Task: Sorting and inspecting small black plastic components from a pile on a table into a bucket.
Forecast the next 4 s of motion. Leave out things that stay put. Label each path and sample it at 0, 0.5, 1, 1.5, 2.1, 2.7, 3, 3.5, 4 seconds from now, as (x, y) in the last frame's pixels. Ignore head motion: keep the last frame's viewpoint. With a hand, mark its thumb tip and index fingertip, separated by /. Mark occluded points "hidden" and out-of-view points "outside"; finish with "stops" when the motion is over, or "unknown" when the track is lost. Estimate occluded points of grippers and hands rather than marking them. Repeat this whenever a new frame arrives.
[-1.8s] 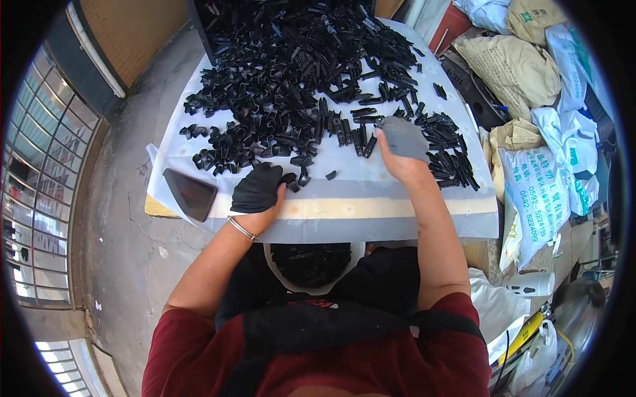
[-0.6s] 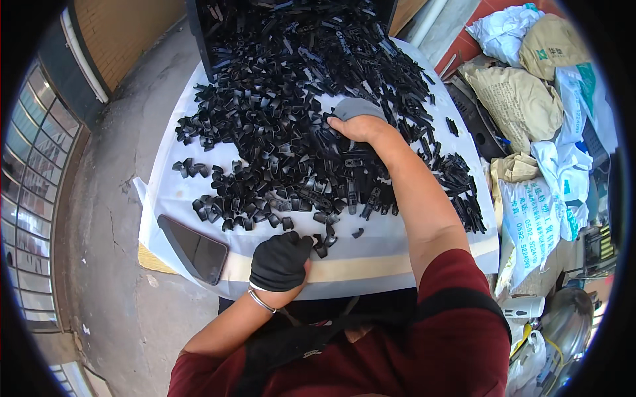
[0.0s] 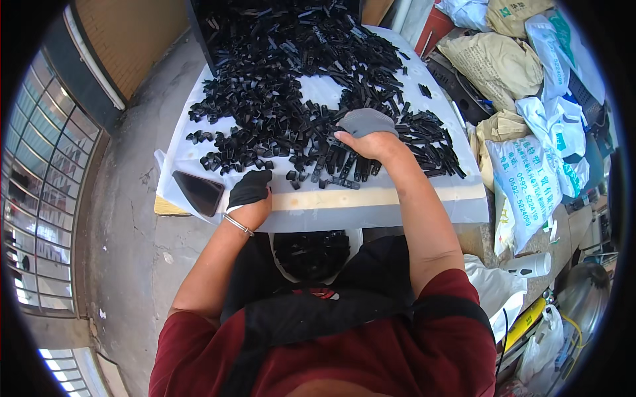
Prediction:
long black plastic strip: (345, 183) (345, 183) (345, 183) (345, 183) (345, 183) (345, 183) (339, 181) (355, 170) (321, 215)
left hand: (266, 185)/(269, 175) (307, 203)/(308, 190) (302, 201)/(313, 202) (305, 208)/(309, 216) (305, 207)/(310, 214) (310, 221)/(312, 228) (293, 184)/(285, 182) (291, 180)/(289, 165) (311, 217)/(308, 195)
right hand: (339, 131)/(347, 125) (309, 217)/(313, 196) (311, 220)/(313, 202) (326, 231)/(327, 217) (328, 231)/(332, 218) (315, 239)/(320, 225) (335, 190)/(341, 182) (349, 183)/(353, 159) (316, 223)/(317, 206)

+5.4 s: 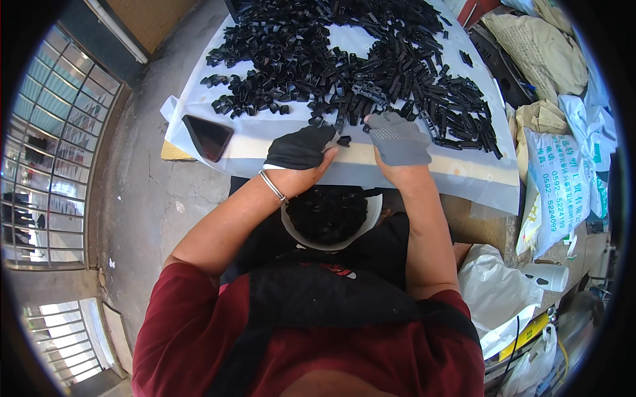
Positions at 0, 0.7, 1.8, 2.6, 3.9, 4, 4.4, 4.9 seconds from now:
small black plastic clip: (344, 141) (322, 161) hidden hidden hidden hidden hidden hidden
long black plastic strip: (368, 127) (331, 150) (326, 175) hidden hidden hidden hidden hidden
long black plastic strip: hidden hidden hidden (392, 133) (340, 167) (340, 168) (334, 179) hidden
left hand: (334, 149)/(327, 142) (319, 161)/(307, 149) (321, 159)/(321, 171) (315, 135)/(316, 128) (320, 145)/(329, 159) (323, 146)/(329, 161) (328, 163)/(327, 175) (317, 119)/(310, 110)
right hand: (369, 135)/(366, 127) (337, 160)/(338, 143) (324, 182)/(330, 168) (408, 135)/(400, 119) (348, 176)/(351, 161) (348, 178)/(352, 165) (332, 184)/(335, 169) (386, 138)/(380, 125)

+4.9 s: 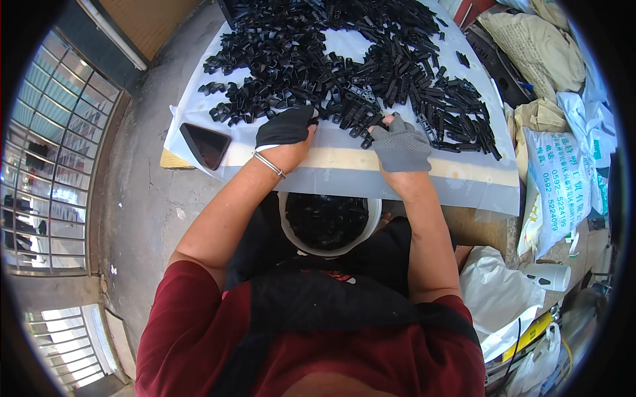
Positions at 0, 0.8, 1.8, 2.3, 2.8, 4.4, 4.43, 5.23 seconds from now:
small black plastic clip: (314, 121) (320, 155) hidden hidden hidden hidden hidden hidden
long black plastic strip: (384, 123) (354, 154) (395, 158) (395, 158) (399, 157) (334, 182) (334, 186) hidden
left hand: (316, 125)/(309, 117) (316, 154)/(316, 158) (322, 161)/(329, 172) (321, 157)/(328, 166) (312, 143)/(301, 139) (327, 166)/(329, 178) (330, 168)/(331, 178) (311, 134)/(314, 122)
right hand: (385, 143)/(378, 131) (358, 159)/(363, 143) (330, 186)/(335, 166) (343, 189)/(346, 175) (365, 170)/(375, 158) (336, 194)/(340, 176) (334, 194)/(338, 176) (376, 151)/(376, 143)

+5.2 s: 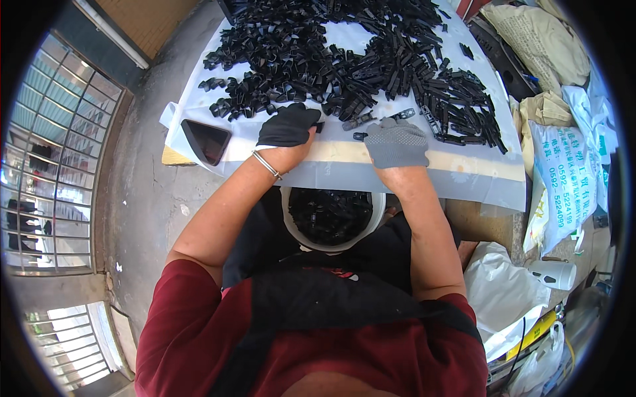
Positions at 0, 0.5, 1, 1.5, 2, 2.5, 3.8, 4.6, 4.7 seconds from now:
long black plastic strip: (362, 136) (357, 142) (335, 174) (332, 169) hidden hidden hidden hidden hidden
long black plastic strip: (358, 121) (358, 121) (358, 121) (358, 121) (358, 121) (348, 132) (333, 168) hidden hidden
long black plastic strip: (400, 116) (400, 116) (400, 116) (400, 116) (400, 116) (400, 116) (400, 116) (387, 122) (386, 122)
left hand: (311, 128)/(314, 116) (317, 129)/(319, 121) (322, 173)/(322, 141) (307, 149)/(317, 170) (320, 163)/(316, 175) (325, 128)/(317, 116) (315, 148)/(320, 160) (323, 135)/(312, 124) (324, 125)/(317, 113)
right hand: (378, 144)/(378, 137) (357, 153)/(364, 138) (332, 183)/(333, 166) (340, 178)/(343, 161) (323, 187)/(328, 168) (370, 135)/(366, 125) (343, 178)/(348, 164) (367, 141)/(378, 128) (374, 130)/(386, 122)

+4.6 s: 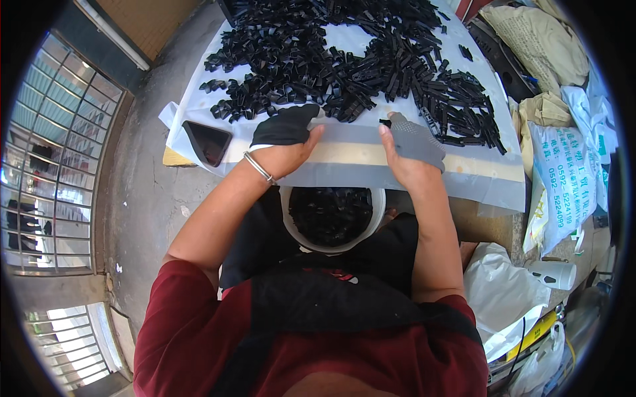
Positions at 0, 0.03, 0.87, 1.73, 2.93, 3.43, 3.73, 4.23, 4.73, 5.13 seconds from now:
long black plastic strip: (387, 123) (386, 124) (326, 164) (335, 164) (331, 174) (321, 179) (317, 176) (317, 179) hidden hidden
left hand: (323, 137)/(313, 125) (325, 127)/(317, 114) (322, 159)/(328, 154) (309, 150)/(318, 163) (314, 147)/(317, 161) (315, 162)/(314, 171) (309, 158)/(313, 172) (307, 156)/(312, 166) (315, 164)/(309, 176) (324, 127)/(319, 118)
right hand: (367, 142)/(378, 130) (374, 132)/(386, 124) (332, 174)/(338, 154) (333, 176)/(341, 159) (337, 187)/(343, 172) (320, 191)/(321, 171) (323, 189)/(324, 172) (324, 191)/(326, 175) (318, 193)/(322, 178) (362, 103)/(373, 101)

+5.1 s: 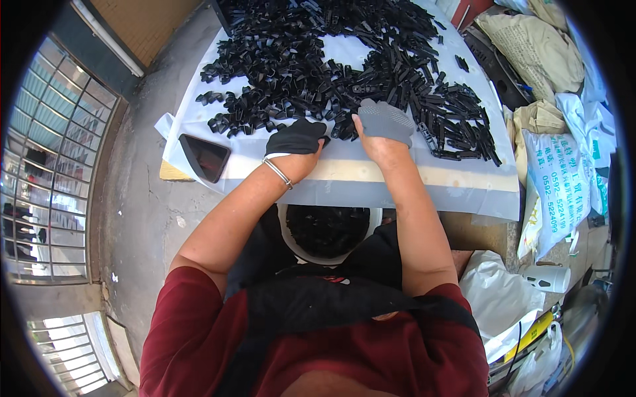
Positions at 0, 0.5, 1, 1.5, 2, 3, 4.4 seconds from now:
small black plastic clip: (325, 140) (319, 156) hidden hidden hidden hidden hidden
long black plastic strip: hidden (369, 136) (328, 176) (326, 182) hidden hidden hidden
long black plastic strip: hidden (357, 155) (357, 155) (357, 155) (357, 159) (323, 177) hidden
left hand: (322, 141)/(317, 132) (313, 154)/(310, 148) (324, 172)/(329, 175) (309, 162)/(314, 176) (319, 155)/(306, 150) (308, 168)/(318, 177) (335, 149)/(329, 139)
right hand: (359, 117)/(370, 114) (367, 151)/(370, 132) (322, 189)/(328, 168) (334, 192)/(342, 181) (354, 177)/(357, 169) (320, 192)/(329, 171) (364, 150)/(377, 142)

